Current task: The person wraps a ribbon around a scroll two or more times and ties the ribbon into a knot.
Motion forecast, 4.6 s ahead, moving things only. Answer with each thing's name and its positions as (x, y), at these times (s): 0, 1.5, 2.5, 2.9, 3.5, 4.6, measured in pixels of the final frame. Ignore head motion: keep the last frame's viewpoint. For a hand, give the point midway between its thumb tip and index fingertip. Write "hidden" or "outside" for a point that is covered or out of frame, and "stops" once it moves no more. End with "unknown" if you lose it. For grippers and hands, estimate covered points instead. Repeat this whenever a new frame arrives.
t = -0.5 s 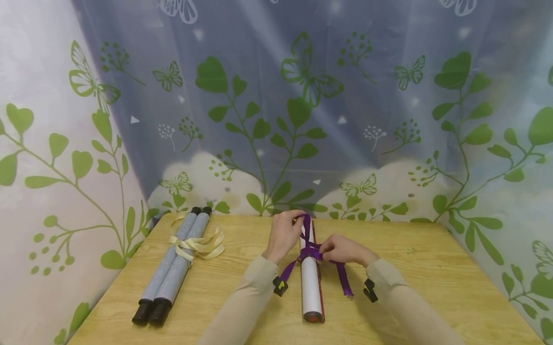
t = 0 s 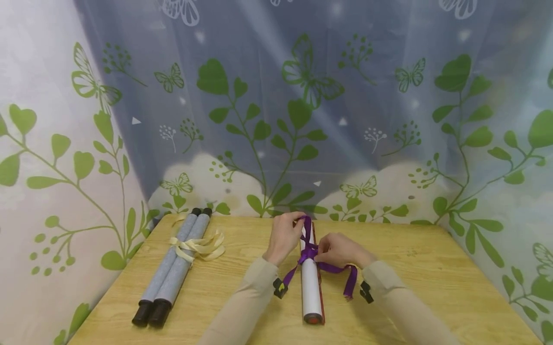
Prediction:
left hand: (305, 214) (305, 215) (304, 216) (304, 216) (298, 222) (297, 231)
right hand: (316, 255) (315, 250) (317, 242) stops

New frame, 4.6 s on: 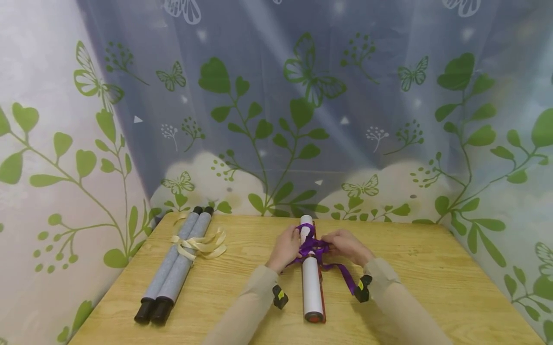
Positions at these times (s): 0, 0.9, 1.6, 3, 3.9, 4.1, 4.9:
left hand: (298, 230) (294, 233) (286, 236) (266, 248) (283, 221) (296, 237) (297, 256)
right hand: (318, 239) (319, 242) (341, 238) (359, 249) (333, 228) (317, 236) (325, 255)

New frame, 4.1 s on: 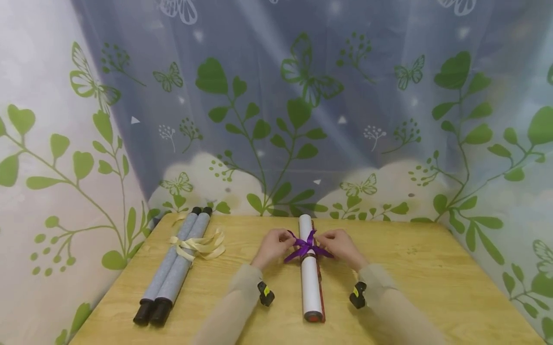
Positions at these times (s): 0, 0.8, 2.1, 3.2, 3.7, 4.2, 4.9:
white scroll with red edge: (309, 265) (309, 265) (309, 265) (310, 265) (304, 264) (291, 260) (248, 238)
purple ribbon: (308, 246) (310, 249) (311, 248) (311, 247) (309, 245) (295, 242) (253, 224)
left hand: (294, 237) (296, 256) (284, 261) (295, 268) (307, 267) (293, 260) (252, 236)
right hand: (315, 235) (324, 254) (338, 243) (318, 266) (309, 267) (297, 263) (321, 249)

